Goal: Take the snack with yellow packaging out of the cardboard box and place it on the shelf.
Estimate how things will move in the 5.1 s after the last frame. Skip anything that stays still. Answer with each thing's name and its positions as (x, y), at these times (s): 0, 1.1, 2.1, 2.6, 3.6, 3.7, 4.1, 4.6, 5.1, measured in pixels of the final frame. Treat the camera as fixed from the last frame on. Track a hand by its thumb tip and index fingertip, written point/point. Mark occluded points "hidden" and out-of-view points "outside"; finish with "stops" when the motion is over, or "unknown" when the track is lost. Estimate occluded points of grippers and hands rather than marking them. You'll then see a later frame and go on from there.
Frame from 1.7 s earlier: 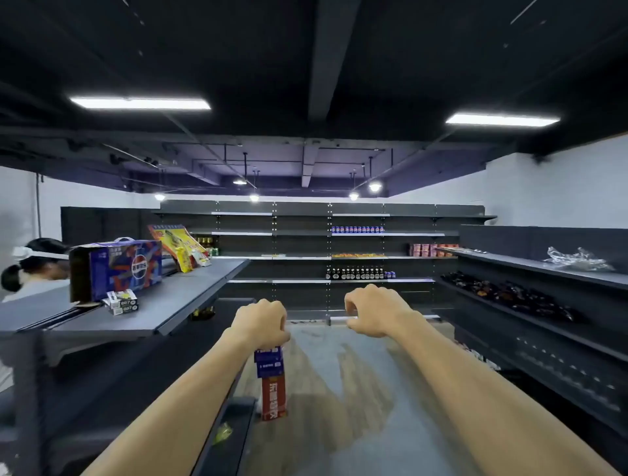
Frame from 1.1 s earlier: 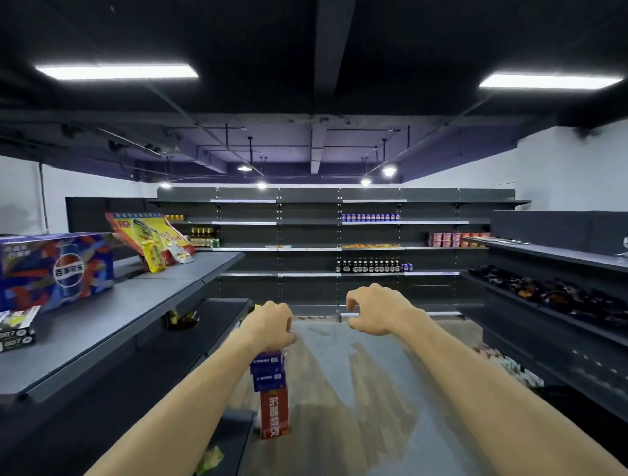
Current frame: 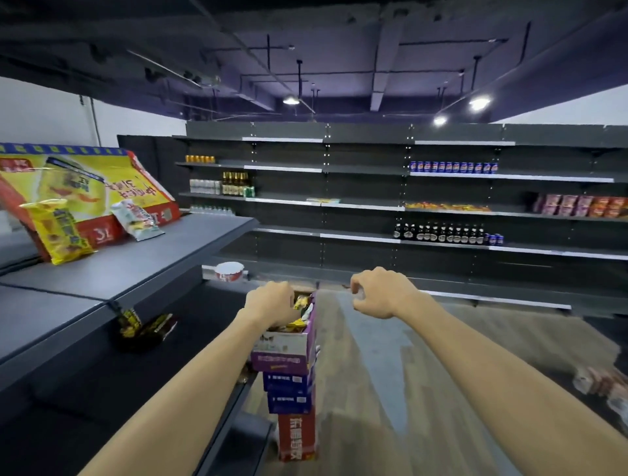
yellow snack bag: hidden (304, 297) (293, 311) (292, 314) (289, 306) (289, 306) (295, 314) (292, 307) (295, 302)
yellow snack bag: hidden (302, 273) (290, 285) (288, 290) (281, 292) (285, 289) (297, 298) (298, 295) (299, 294)
left hand: (298, 310)/(290, 312) (306, 302)/(300, 302) (299, 313)/(289, 312) (297, 313)/(285, 310) (290, 304)/(274, 304) (290, 303)/(274, 303) (299, 311)/(286, 312) (295, 306)/(282, 305) (298, 303)/(284, 299)
right hand: (355, 297)/(354, 290) (327, 283)/(327, 282) (298, 292)/(296, 293) (293, 291)/(291, 287) (284, 293)/(278, 285) (289, 290)/(281, 282) (305, 308)/(293, 294) (303, 301)/(293, 289) (305, 298)/(295, 287)

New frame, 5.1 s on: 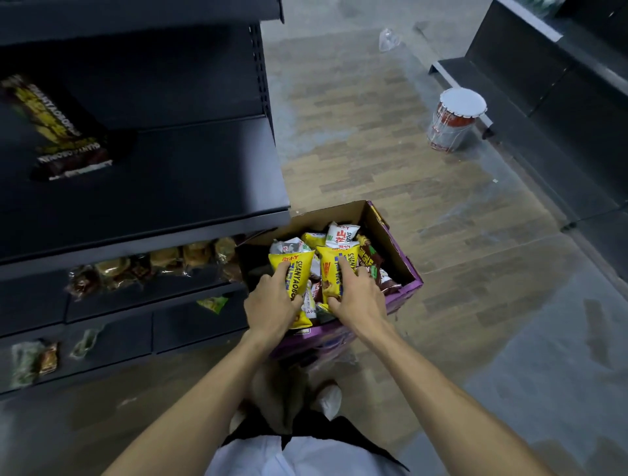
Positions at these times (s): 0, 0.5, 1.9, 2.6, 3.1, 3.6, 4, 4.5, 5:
yellow snack bag: (293, 287) (169, 320) outside outside outside outside outside outside outside
yellow snack bag: (338, 275) (227, 298) outside outside outside outside outside outside outside
left hand: (301, 292)/(288, 260) (189, 323)/(165, 289) outside outside outside outside outside outside outside
right hand: (329, 297)/(343, 254) (223, 327)/(233, 271) outside outside outside outside outside outside outside

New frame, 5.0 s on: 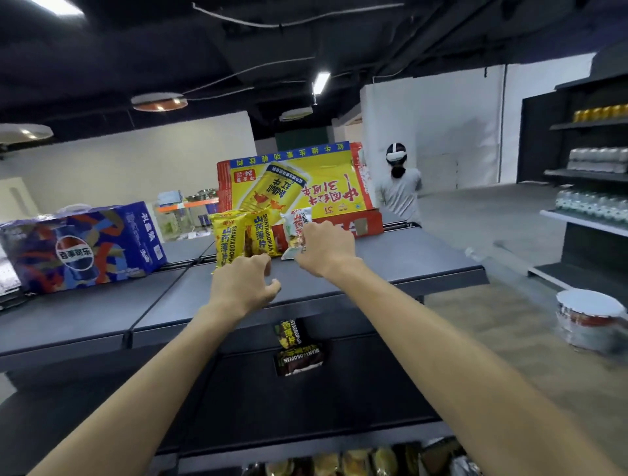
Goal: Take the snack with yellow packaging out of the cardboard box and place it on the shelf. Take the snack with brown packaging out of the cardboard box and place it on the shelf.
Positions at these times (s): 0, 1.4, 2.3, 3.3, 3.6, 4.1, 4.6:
brown snack bag: hidden outside outside (556, 472) outside outside (568, 474)
left hand: (277, 278)/(266, 271) outside outside outside outside/(525, 466) outside/(512, 463) outside/(522, 465)
right hand: (303, 248)/(310, 242) outside outside outside/(551, 453) outside/(551, 450) outside/(547, 450) outside/(556, 445)

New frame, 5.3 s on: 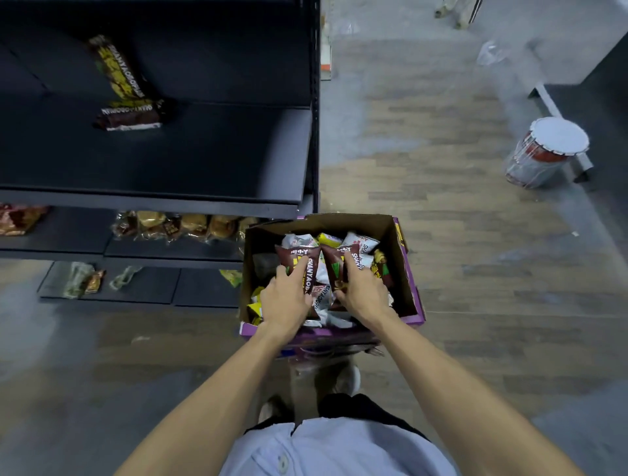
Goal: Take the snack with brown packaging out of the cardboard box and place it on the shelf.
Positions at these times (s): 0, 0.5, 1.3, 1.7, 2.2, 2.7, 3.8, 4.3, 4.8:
brown snack bag: (298, 272) (177, 319) (16, 166) (18, 133) (10, 119) (16, 117) outside (6, 114) (8, 107)
brown snack bag: (341, 269) (230, 303) (60, 158) (50, 115) (24, 123) (69, 120) (36, 122) stops
brown snack bag: (130, 116) (130, 116) (130, 116) (130, 116) (130, 116) (130, 116) (119, 114) (135, 122) (123, 52)
left hand: (309, 293)/(304, 254) (198, 328)/(187, 283) (53, 193)/(25, 142) (55, 158)/(34, 114) (46, 147)/(37, 105) (50, 139)/(40, 99) (29, 132)/(13, 95) (37, 132)/(21, 92) (42, 125)/(23, 86)
right hand: (336, 289)/(349, 252) (245, 313)/(255, 264) (119, 183)/(124, 131) (113, 146)/(124, 101) (105, 147)/(124, 125) (140, 150)/(173, 125) (93, 91)/(139, 98) (128, 119)/(142, 95) (134, 68)/(137, 33)

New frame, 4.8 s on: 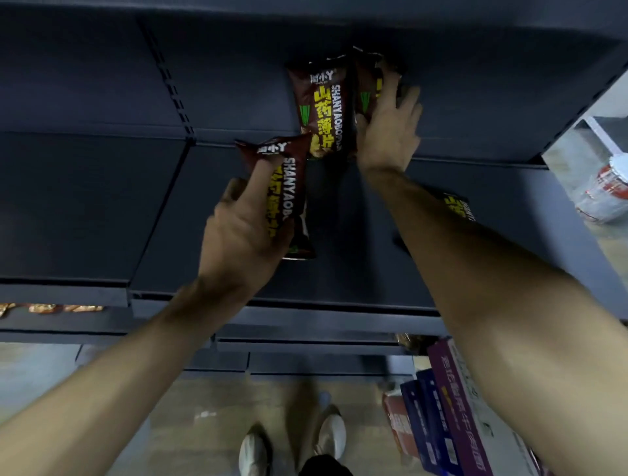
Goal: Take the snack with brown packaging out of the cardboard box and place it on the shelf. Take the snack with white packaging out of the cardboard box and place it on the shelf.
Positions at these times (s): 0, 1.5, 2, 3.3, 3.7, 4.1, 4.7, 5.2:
brown snack bag: (281, 196) (317, 155) (314, 130) (320, 130) (319, 135) stops
brown snack bag: (444, 214) (436, 187) (383, 122) (377, 129) (377, 146) stops
brown snack bag: (374, 96) (386, 111) (386, 111) hidden hidden hidden hidden hidden
left hand: (295, 214)/(286, 156) (330, 171)/(322, 111) (332, 160)/(324, 95) (313, 193)/(320, 145) (321, 230)/(324, 200) (508, 353)/(507, 321) outside outside
right hand: (364, 116)/(390, 69) (427, 190)/(442, 153) (372, 157)/(393, 95) (376, 179)/(402, 145) (423, 231)/(460, 186) (622, 419)/outside outside outside

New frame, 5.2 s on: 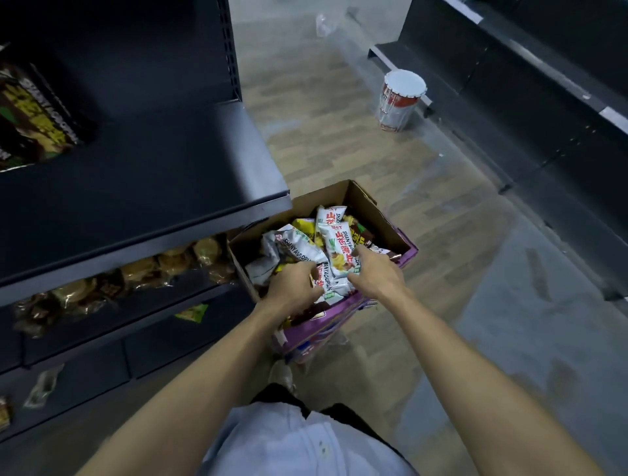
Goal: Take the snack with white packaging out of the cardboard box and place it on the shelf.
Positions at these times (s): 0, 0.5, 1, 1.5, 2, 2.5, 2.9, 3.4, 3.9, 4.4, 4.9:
white snack bag: (300, 245) (300, 245) (300, 245) (303, 241) (317, 214) (312, 230) (318, 243) (318, 238) (309, 240) (251, 284) (9, 236)
white snack bag: (339, 248) (339, 243) (338, 244) (338, 245) (336, 219) (336, 226) (337, 228) (339, 219) (343, 222) (295, 257) (168, 161)
left hand: (321, 286)/(314, 280) (310, 267)/(306, 264) (303, 240)/(281, 242) (293, 243)/(280, 233) (315, 221)/(304, 203) (320, 240)/(303, 220) (321, 251)/(306, 225) (328, 249)/(309, 223) (321, 257)/(298, 227) (265, 299)/(232, 258) (95, 255)/outside
right hand: (350, 272)/(355, 254) (341, 243)/(343, 224) (340, 246)/(342, 231) (342, 241)/(339, 226) (343, 221)/(341, 202) (337, 242)/(339, 210) (340, 242)/(342, 210) (343, 229)/(343, 201) (345, 236)/(349, 211) (289, 287)/(296, 243) (156, 218)/(167, 129)

